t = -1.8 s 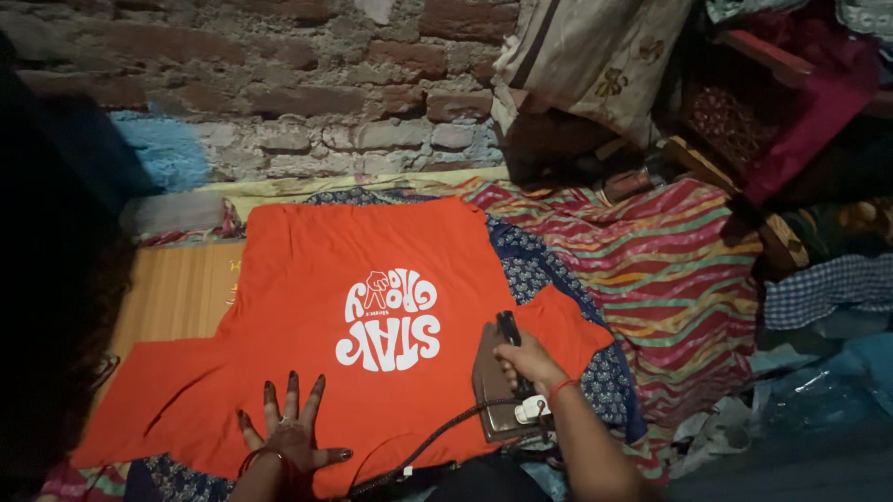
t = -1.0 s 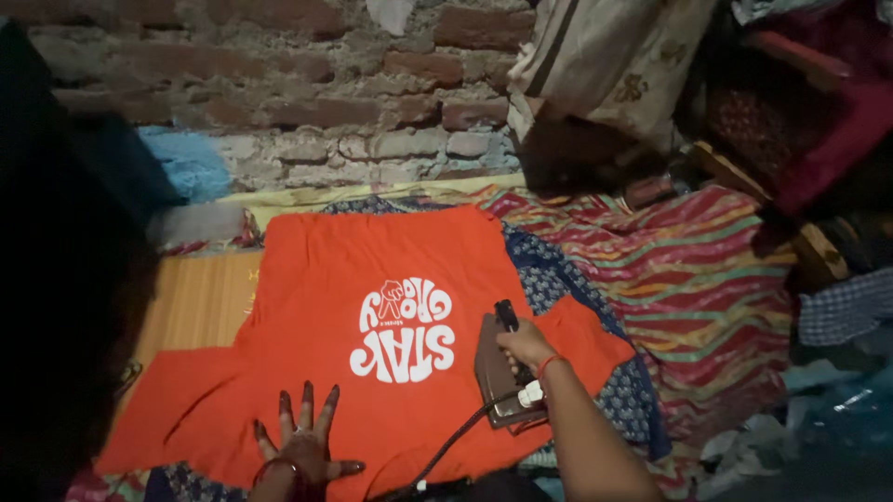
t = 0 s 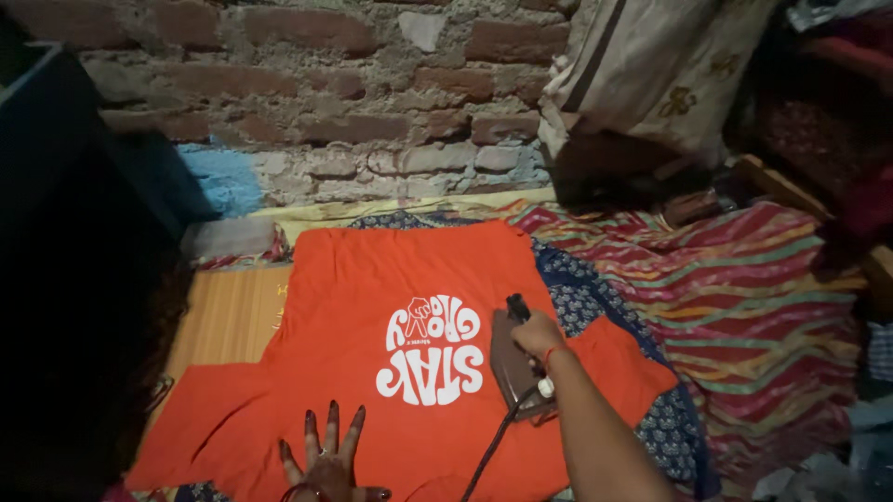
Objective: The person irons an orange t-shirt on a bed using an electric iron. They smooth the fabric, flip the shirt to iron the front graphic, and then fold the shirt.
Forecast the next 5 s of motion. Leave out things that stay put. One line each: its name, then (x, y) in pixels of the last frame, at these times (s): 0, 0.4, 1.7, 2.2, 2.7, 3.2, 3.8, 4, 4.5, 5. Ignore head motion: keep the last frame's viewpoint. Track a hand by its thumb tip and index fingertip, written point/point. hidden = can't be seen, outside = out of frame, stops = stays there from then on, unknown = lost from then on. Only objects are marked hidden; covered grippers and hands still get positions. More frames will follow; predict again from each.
electric iron with black handle: (522, 360) (517, 374) (519, 363) (530, 389) (512, 428) (513, 393) (506, 348) (500, 320) (499, 288) (504, 317)
right hand: (516, 330)/(517, 331) (513, 343)/(511, 335) (515, 334)/(518, 339) (523, 364)/(521, 361) (507, 409)/(497, 393) (506, 367)/(506, 350) (499, 315)/(499, 311) (495, 288)/(500, 294) (495, 259)/(500, 270) (502, 290)/(508, 298)

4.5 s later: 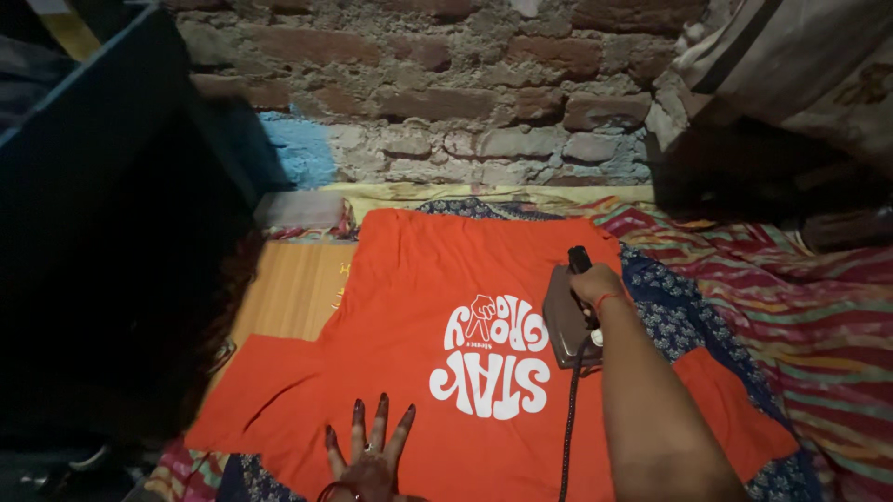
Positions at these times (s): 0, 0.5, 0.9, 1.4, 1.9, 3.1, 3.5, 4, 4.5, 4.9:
electric iron with black handle: (572, 310) (574, 343) (577, 334) (575, 327) (573, 328) (579, 330) (580, 334) (574, 316) (571, 264) (569, 282)
left hand: outside/(409, 411) outside/(408, 406) (411, 431)/(391, 412) (382, 227)/(354, 214) (447, 307)/(458, 296) (419, 236)/(432, 212) (415, 326)/(405, 284) (399, 343)/(385, 307) stops
right hand: (571, 276)/(576, 289) (576, 313)/(582, 322) (576, 303)/(579, 310) (572, 300)/(577, 298) (570, 300)/(575, 298) (571, 299)/(576, 303) (572, 302)/(578, 305) (566, 281)/(572, 283) (574, 237)/(579, 243) (569, 262)/(573, 268)

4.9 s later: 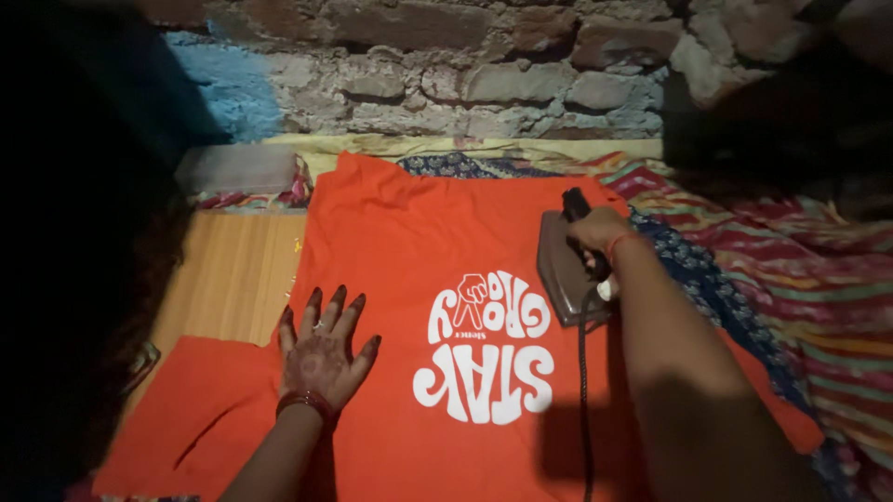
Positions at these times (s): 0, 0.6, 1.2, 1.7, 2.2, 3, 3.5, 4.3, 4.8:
electric iron with black handle: (572, 261) (568, 291) (552, 246) (548, 305) (536, 253) (537, 329) (521, 264) (520, 399) (501, 328)
left hand: (374, 341)/(356, 296) (375, 338)/(357, 293) (378, 338)/(360, 291) (375, 339)/(358, 295) (379, 334)/(363, 292) (378, 336)/(361, 292) (380, 332)/(364, 291) (385, 412)/(368, 357) (377, 411)/(360, 358)
right hand: (572, 238)/(577, 244) (558, 262)/(564, 249) (551, 215)/(561, 213) (539, 276)/(543, 258) (528, 209)/(545, 212) (525, 288)/(533, 281) (513, 223)/(528, 222) (516, 360)/(521, 350) (490, 282)/(507, 284)

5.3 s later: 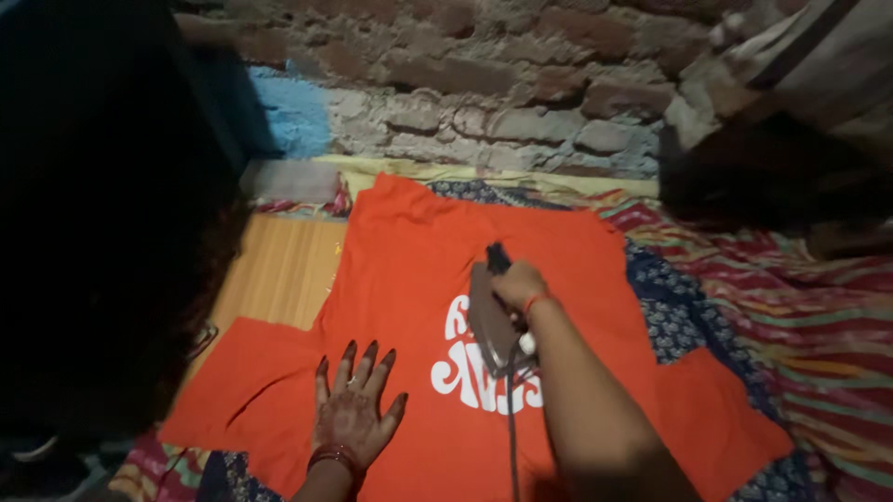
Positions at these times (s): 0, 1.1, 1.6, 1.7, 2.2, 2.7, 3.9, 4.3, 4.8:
electric iron with black handle: (497, 312) (452, 289) (442, 361) (444, 361) (428, 296) (426, 340) (430, 361) (432, 358) (423, 322)
right hand: (498, 283)/(502, 294) (446, 246)/(458, 256) (417, 331)/(434, 335) (420, 326)/(433, 327) (413, 255)/(419, 261) (423, 303)/(422, 309) (420, 324)/(425, 333) (422, 317)/(425, 326) (410, 285)/(415, 294)

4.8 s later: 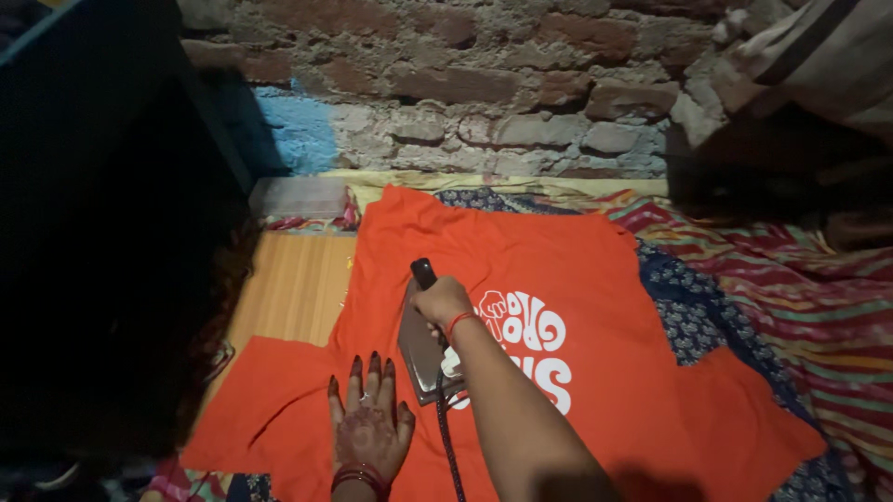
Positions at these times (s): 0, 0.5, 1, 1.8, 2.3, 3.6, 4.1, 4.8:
electric iron with black handle: (430, 335) (438, 361) (437, 356) (423, 354) (416, 305) (398, 309) (399, 278) (403, 307)
left hand: (402, 405)/(384, 359) (402, 410)/(384, 366) (400, 407)/(384, 359) (394, 398)/(359, 361) (399, 389)/(359, 348) (352, 386)/(304, 352) stops
right hand: (415, 298)/(421, 307) (422, 323)/(433, 331) (417, 317)/(426, 321) (407, 325)/(411, 322) (400, 274)/(405, 280) (382, 277)/(385, 272) (390, 251)/(394, 257) (391, 275)/(392, 278)

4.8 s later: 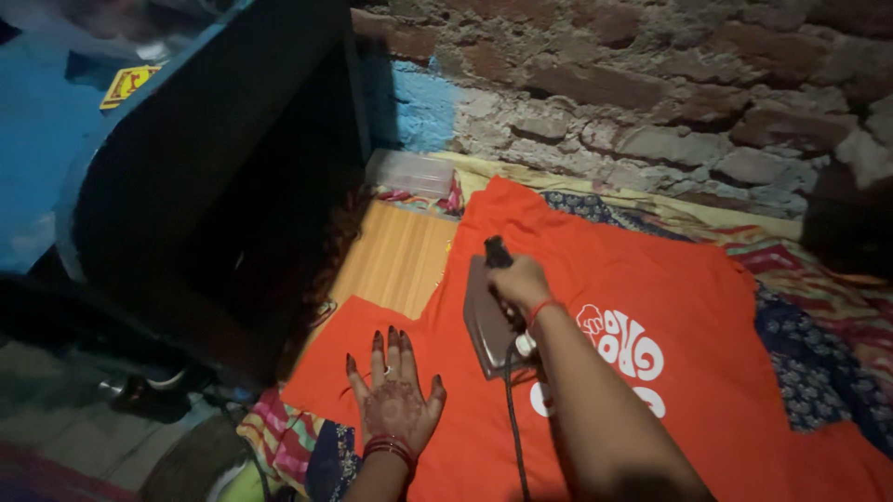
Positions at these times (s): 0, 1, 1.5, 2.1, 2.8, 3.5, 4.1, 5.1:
electric iron with black handle: (497, 310) (498, 387) (501, 381) (581, 466) (639, 427) (697, 450) (611, 435) (565, 457)
left hand: (436, 380)/(398, 334) (433, 380)/(396, 336) (435, 380)/(399, 335) (432, 380)/(397, 334) (419, 384)/(388, 338) (413, 384)/(383, 339) (414, 385)/(384, 338) (423, 382)/(393, 335)
right hand: (492, 275)/(492, 279) (489, 353)/(491, 353) (493, 350)/(496, 354) (570, 422)/(578, 424) (665, 387)/(666, 385) (738, 413)/(728, 421) (633, 392)/(636, 392) (557, 412)/(557, 396)

